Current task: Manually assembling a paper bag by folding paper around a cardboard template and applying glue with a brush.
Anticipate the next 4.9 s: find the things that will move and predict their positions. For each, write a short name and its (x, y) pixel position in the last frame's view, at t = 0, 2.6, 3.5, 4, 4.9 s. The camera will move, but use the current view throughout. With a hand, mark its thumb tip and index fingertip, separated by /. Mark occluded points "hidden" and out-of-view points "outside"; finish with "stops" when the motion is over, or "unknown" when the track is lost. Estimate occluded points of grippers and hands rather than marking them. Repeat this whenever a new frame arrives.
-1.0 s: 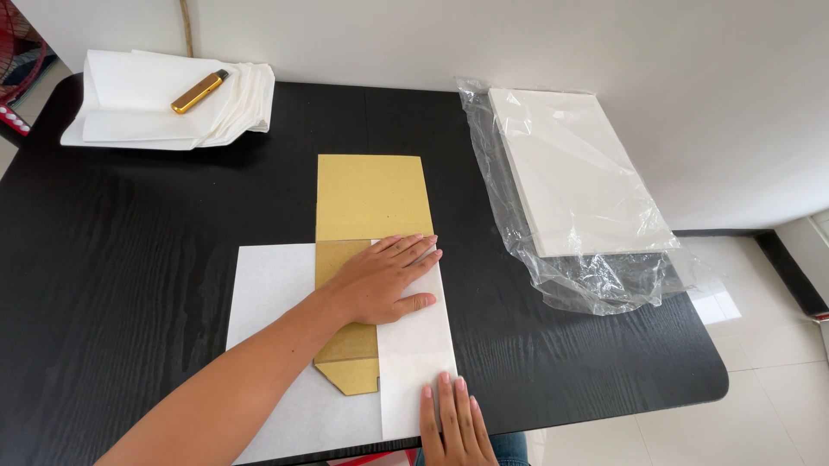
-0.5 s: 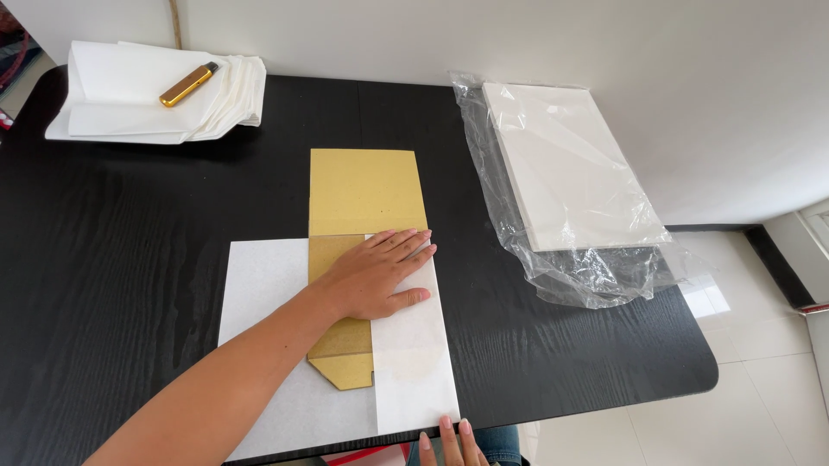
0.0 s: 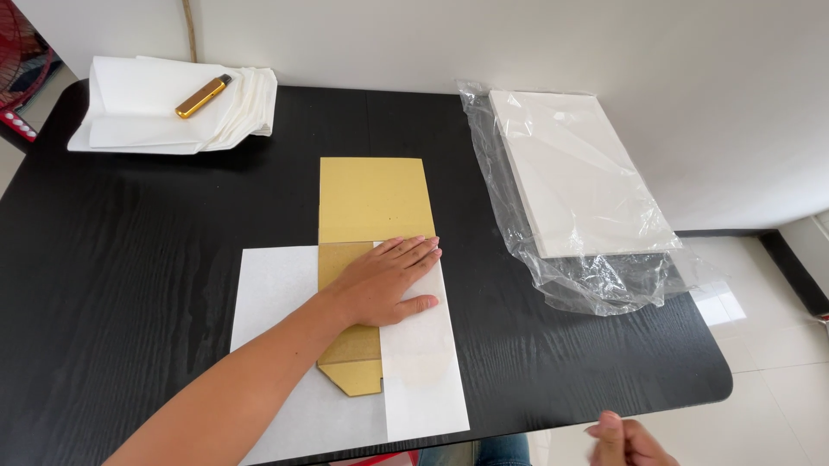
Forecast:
white paper sheet: (356, 344) (357, 335) (340, 343) (335, 341) (343, 342)
left hand: (436, 300)/(441, 252) (427, 280)/(439, 248) (212, 382)/(176, 423) outside (288, 318)/(203, 303)
right hand: (598, 407)/(577, 441) (443, 450)/(430, 424) (366, 321)/(385, 317) (364, 319)/(382, 313) (362, 311)/(383, 255)

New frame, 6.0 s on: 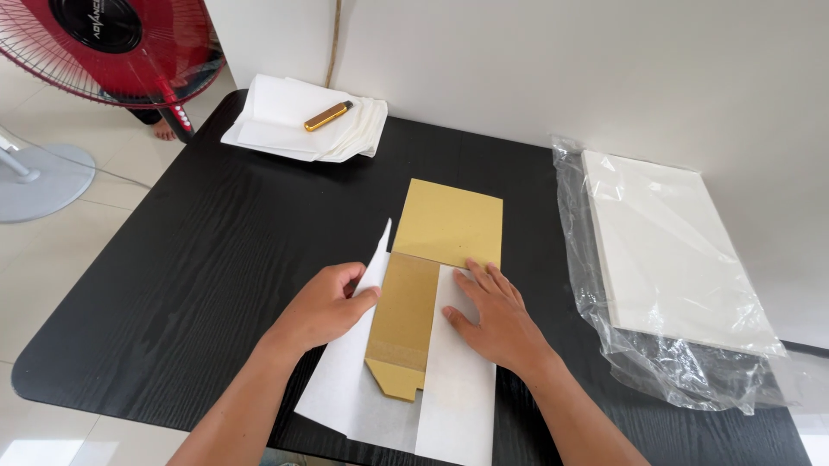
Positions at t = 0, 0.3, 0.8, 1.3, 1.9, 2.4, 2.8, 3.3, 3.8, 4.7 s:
white paper sheet: (408, 357) (413, 359) (417, 356) (426, 352) (426, 354) (433, 356) (440, 360) (431, 353) stops
left hand: (375, 298)/(369, 306) (403, 308)/(399, 306) (415, 295)/(412, 314) (425, 332)/(425, 288) (430, 324)/(422, 279) (431, 325)/(423, 280) (433, 325)/(420, 277) (440, 319)/(421, 278) (433, 309)/(426, 279) (377, 313)/(389, 285)
right hand: (448, 310)/(457, 277) (445, 312)/(454, 279) (444, 306)/(453, 274) (455, 302)/(452, 274) (454, 298)/(468, 272) (468, 277)/(483, 276) (489, 262)/(487, 277) (499, 274)/(490, 259) (472, 294)/(482, 264) (464, 291)/(474, 274)

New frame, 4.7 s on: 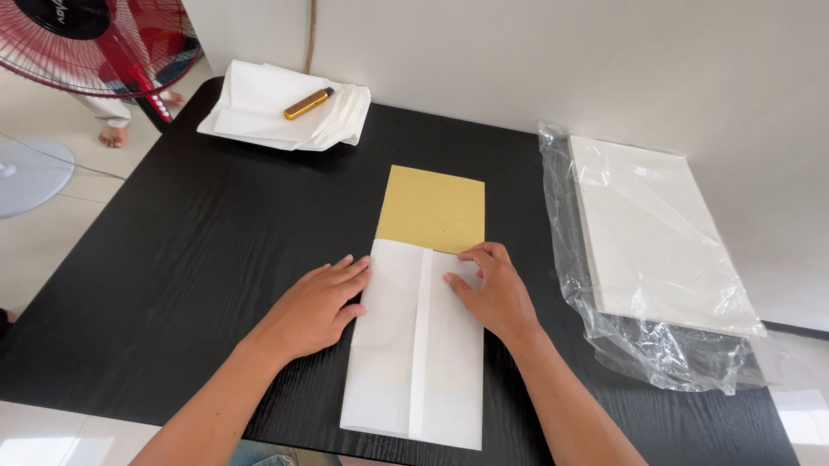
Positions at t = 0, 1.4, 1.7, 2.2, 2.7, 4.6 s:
left hand: (362, 305)/(374, 275) (370, 376)/(371, 298) (359, 402)/(375, 291) (349, 425)/(381, 312) (381, 349)/(387, 305) (430, 319)/(431, 283)
right hand: (450, 280)/(460, 262) (449, 280)/(458, 263) (449, 279)/(458, 261) (449, 277)/(458, 260) (450, 278)/(459, 260) outside/(454, 439)

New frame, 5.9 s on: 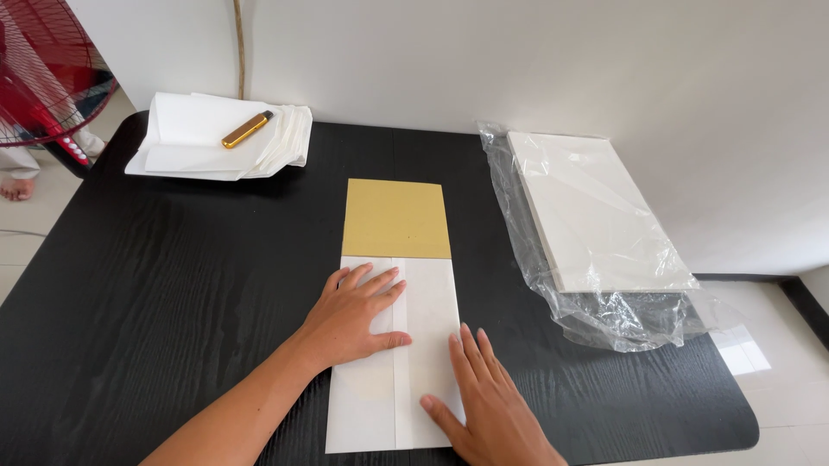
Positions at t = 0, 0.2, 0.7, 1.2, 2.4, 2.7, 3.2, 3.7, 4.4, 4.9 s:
white paper sheet: (398, 348) (398, 348) (399, 347) (398, 348) (401, 349) (400, 347) (396, 361) (396, 361) (412, 341) (428, 350)
wooden glue brush: hidden hidden hidden hidden hidden hidden outside (203, 457) (386, 407) (525, 361)
left hand: (411, 337)/(402, 284) (411, 338)/(400, 280) (413, 334)/(398, 275) (407, 326)/(398, 275) (398, 315)/(399, 275) (394, 309)/(390, 287) (325, 386)/(328, 374) outside (372, 406)/(364, 357) (433, 342)/(419, 296)
right hand: (423, 401)/(453, 337) (416, 368)/(443, 308) (412, 328)/(441, 271) (377, 447)/(409, 352) (322, 463)/(320, 431) outside outside outside/(94, 449) (413, 378)/(368, 435) (506, 344)/(508, 360)

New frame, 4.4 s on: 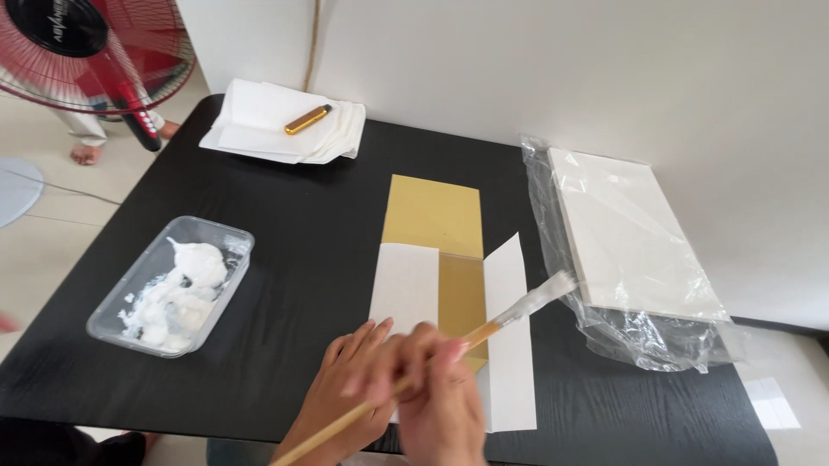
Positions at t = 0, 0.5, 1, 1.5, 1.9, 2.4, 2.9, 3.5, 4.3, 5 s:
white paper sheet: (447, 324) (459, 336) (440, 338) (411, 336) (408, 325) stops
yellow cardboard template: (437, 256) (440, 255) (422, 257) (411, 254) stops
wooden glue brush: (427, 370) (550, 358) (552, 368) (717, 367) (691, 315) (640, 352) (622, 365) (620, 378) (618, 394) (607, 387)
left hand: (402, 379)/(399, 335) (463, 331)/(453, 288) (442, 350)/(453, 288) (463, 328)/(473, 276) (472, 328)/(481, 283) (475, 337)/(487, 286) (477, 343)/(492, 284) stops
right hand: (463, 339)/(416, 386) (533, 340)/(534, 355) (551, 358)/(544, 332) (649, 362)/(628, 346) (639, 324)/(617, 310) (592, 337)/(588, 326) (558, 330)/(564, 328) (550, 341)/(555, 342) (546, 353)/(552, 358) (538, 341)/(542, 344)

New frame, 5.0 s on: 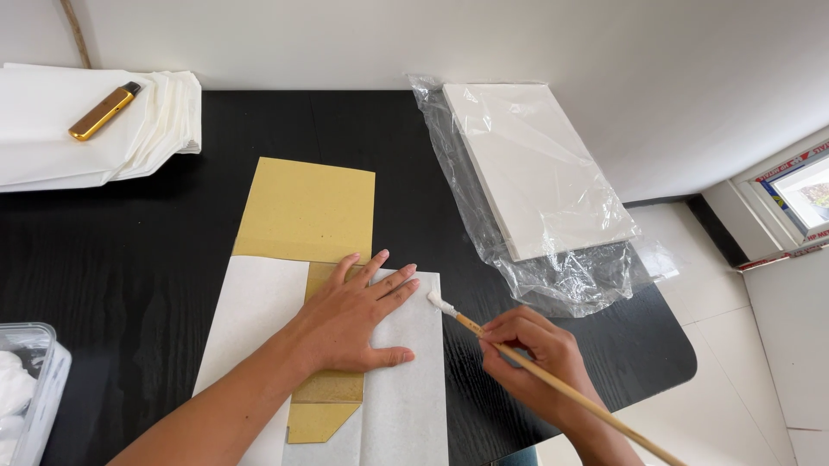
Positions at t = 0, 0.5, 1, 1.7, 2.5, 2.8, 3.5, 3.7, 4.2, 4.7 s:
wooden glue brush: (563, 386) (571, 397) (557, 433) (555, 435) (554, 456) (559, 445) outside outside outside outside
right hand: (481, 345)/(486, 348) (492, 357)/(499, 358) (492, 400)/(494, 407) (491, 400)/(492, 400) (490, 419)/(492, 424) (493, 407)/(496, 410) (493, 430)/(498, 439) (497, 456)/(504, 464) (522, 458)/(511, 445) (516, 465)/outside

